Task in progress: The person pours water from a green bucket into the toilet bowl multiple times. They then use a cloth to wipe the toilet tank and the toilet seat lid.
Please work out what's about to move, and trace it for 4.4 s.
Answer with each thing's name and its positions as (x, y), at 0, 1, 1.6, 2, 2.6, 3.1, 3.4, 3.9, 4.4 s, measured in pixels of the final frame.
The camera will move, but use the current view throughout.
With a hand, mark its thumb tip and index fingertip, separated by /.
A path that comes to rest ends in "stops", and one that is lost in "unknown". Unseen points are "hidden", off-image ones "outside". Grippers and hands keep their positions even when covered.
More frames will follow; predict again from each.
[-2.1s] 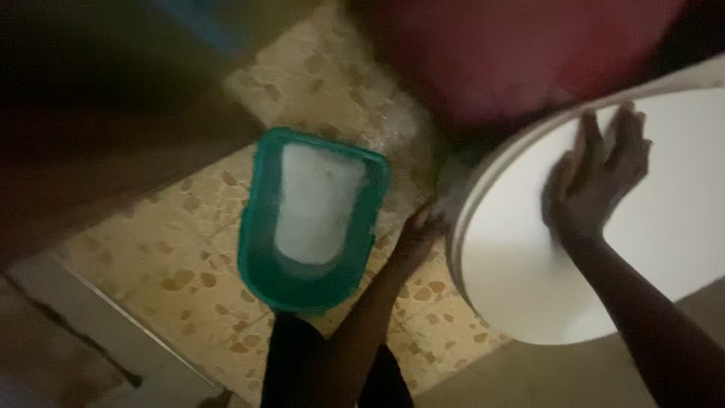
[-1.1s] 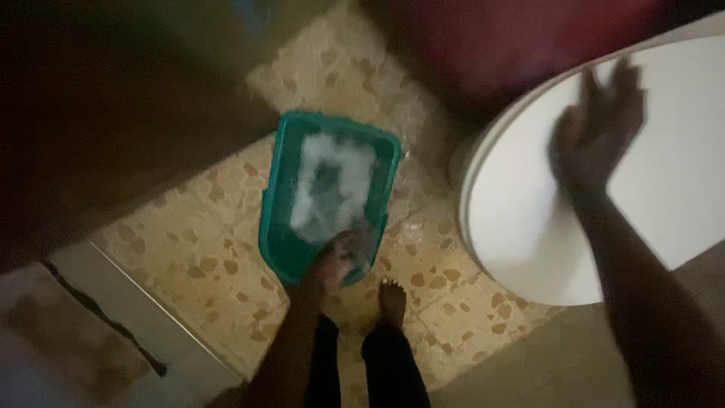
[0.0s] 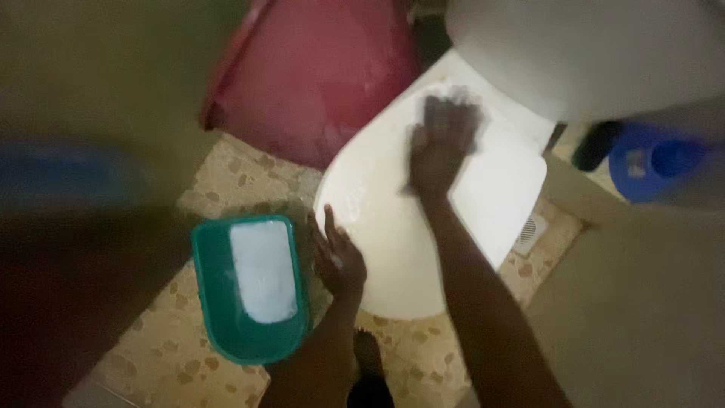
green plastic bucket: (250, 288) (250, 288) (250, 288) (250, 288) (291, 341) outside outside outside outside
small grey cloth: (453, 113) (372, 235) outside outside stops
left hand: (343, 229)/(326, 206) (346, 237)/(332, 214) (267, 339)/(275, 313) (227, 336)/(225, 317) (239, 326)/(234, 312) outside outside outside outside/(377, 402)
right hand: (417, 130)/(432, 103) (374, 221)/(373, 187) (394, 367)/(397, 350) outside/(368, 405) (336, 406)/(350, 402) outside outside outside outside

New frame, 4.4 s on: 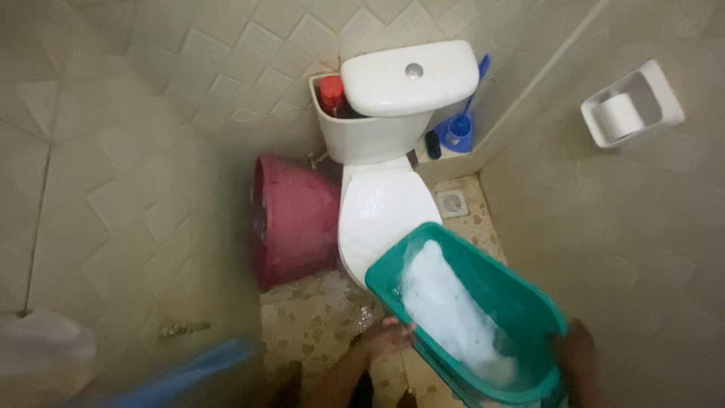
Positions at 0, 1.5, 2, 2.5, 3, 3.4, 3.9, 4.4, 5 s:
green plastic bucket: (467, 317) (512, 289) (532, 223) (523, 143) (503, 292) (472, 277) (441, 227) (480, 341) (472, 300)
left hand: (412, 322)/(409, 328) (436, 280)/(436, 287) (433, 210)/(440, 216) (431, 124)/(431, 133) (431, 263)/(433, 273) (395, 252)/(414, 259) (371, 201)/(383, 206) (421, 311)/(416, 320) (403, 270)/(415, 276)
right hand: (556, 327)/(560, 333) (610, 273)/(618, 288) (639, 155)/(646, 173) (653, 106)/(657, 118) (589, 250)/(594, 269) (510, 242)/(515, 217) (522, 231)/(520, 235) (555, 317)/(557, 329) (519, 282)/(527, 254)

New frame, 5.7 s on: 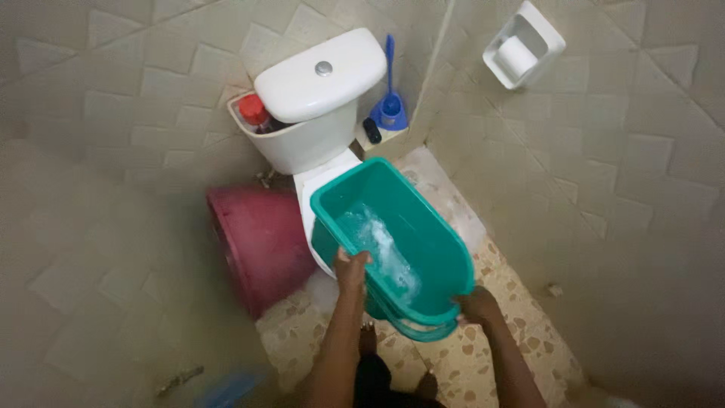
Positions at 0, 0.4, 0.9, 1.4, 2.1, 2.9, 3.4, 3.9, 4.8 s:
green plastic bucket: (391, 244) (419, 249) (449, 233) (463, 233) (411, 234) (503, 252) (501, 262) (501, 259) (441, 229)
white toilet seat lid: (317, 198) (317, 198) (317, 198) (317, 198) (317, 198) (317, 198) (362, 207) (341, 148) (302, 128)
left hand: (367, 253)/(356, 245) (399, 262)/(397, 257) (430, 247)/(424, 244) (446, 239)/(447, 236) (418, 235)/(414, 246) (354, 248)/(364, 253) (349, 259)/(356, 257) (284, 165)/(292, 161) (352, 217)/(357, 218)
right hand: (454, 293)/(461, 304) (415, 254)/(414, 248) (415, 227)/(404, 230) (417, 230)/(414, 228) (450, 281)/(449, 253) (536, 278)/(534, 278) (527, 288)/(520, 284) (524, 285)/(515, 281) (422, 172)/(417, 160)

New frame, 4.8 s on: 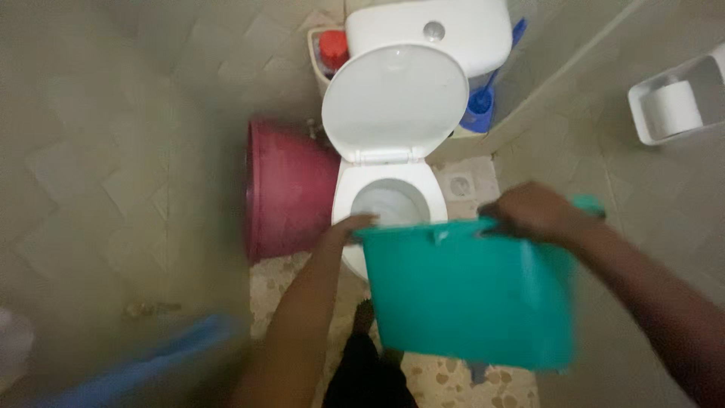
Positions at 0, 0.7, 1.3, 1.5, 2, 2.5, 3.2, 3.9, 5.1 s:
green plastic bucket: (470, 291) (443, 268) (298, 341) (224, 350) (196, 342) (203, 323) (211, 305) (225, 290) (216, 293)
brass water tap: (149, 308) (149, 308) (149, 308) (79, 331) (133, 308) (189, 290) stops
left hand: (377, 219)/(381, 219) (327, 268)/(331, 269) (122, 345)/(94, 340) (47, 343)/(44, 341) (107, 321)/(93, 325) (180, 313)/(179, 319) (208, 307)/(195, 309) (204, 360)/(199, 362) (206, 369)/(204, 370)
right hand: (487, 235)/(486, 212) (504, 219)/(513, 222) (332, 361)/(317, 353) (269, 386)/(241, 379) (224, 386)/(216, 380) (231, 365)/(224, 362) (234, 353)/(229, 347) (272, 327)/(268, 314) (142, 274)/(156, 274)

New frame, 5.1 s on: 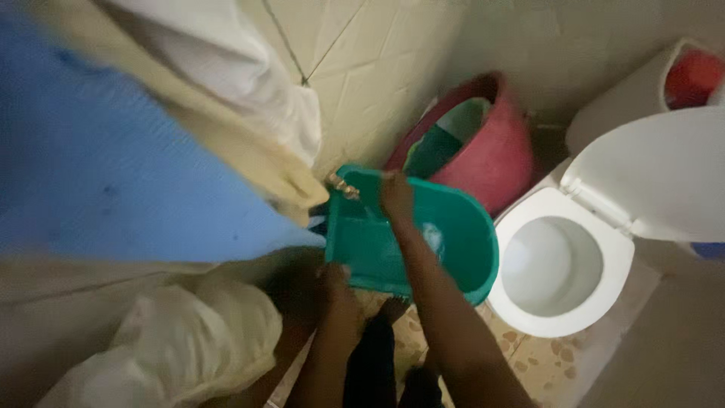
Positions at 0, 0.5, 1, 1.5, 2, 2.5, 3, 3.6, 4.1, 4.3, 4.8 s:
green plastic bucket: (410, 236) (411, 241) (413, 247) (411, 263) (501, 374) outside outside (621, 387) (593, 333) (592, 329) (635, 354)
left hand: (348, 277)/(343, 275) (352, 283)/(350, 281) (352, 286)/(350, 285) (359, 302)/(358, 302) (441, 349)/(446, 361) (592, 396)/outside outside (572, 351)/(543, 353) (596, 351)/(559, 334) (592, 340)/(558, 322) (617, 319)/(601, 305)
right hand: (383, 175)/(384, 180) (359, 199)/(365, 197) (360, 204)/(367, 195) (396, 308)/(399, 307) (502, 338)/(493, 332) (576, 365)/(550, 345) outside/(560, 392) (668, 333)/(675, 320) (609, 380)/(616, 346) (610, 404)/(615, 381) outside/(625, 382)

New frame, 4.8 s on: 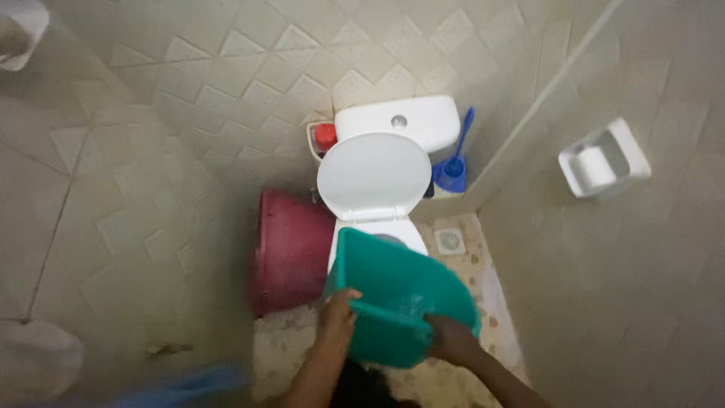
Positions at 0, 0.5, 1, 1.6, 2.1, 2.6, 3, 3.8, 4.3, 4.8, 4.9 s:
green plastic bucket: (399, 300) (432, 262) (442, 147) (446, 252) (438, 183) (470, 186) (459, 291) (443, 322) (381, 373) (241, 377) (237, 373)
brass water tap: (168, 349) (168, 349) (168, 349) (168, 349) (168, 349) (168, 349) (168, 349) (168, 349) (168, 349) (148, 376) (151, 374)
left hand: (359, 294)/(354, 293) (344, 215)/(351, 234) (369, 136)/(372, 140) (354, 210)/(357, 210) (372, 163)/(387, 150) (324, 134)/(330, 115) (328, 216)/(330, 208) (334, 273)/(333, 264) (219, 351)/(208, 338) (144, 380)/(135, 381) (147, 377)/(136, 381)
right hand: (428, 351)/(423, 319) (458, 241)/(456, 238) (450, 107)/(450, 106) (466, 231)/(463, 225) (448, 133)/(443, 125) (500, 189)/(501, 187) (473, 274)/(470, 268) (449, 279)/(447, 274) (393, 374)/(384, 357) (250, 397)/(248, 392) (250, 395)/(246, 390)

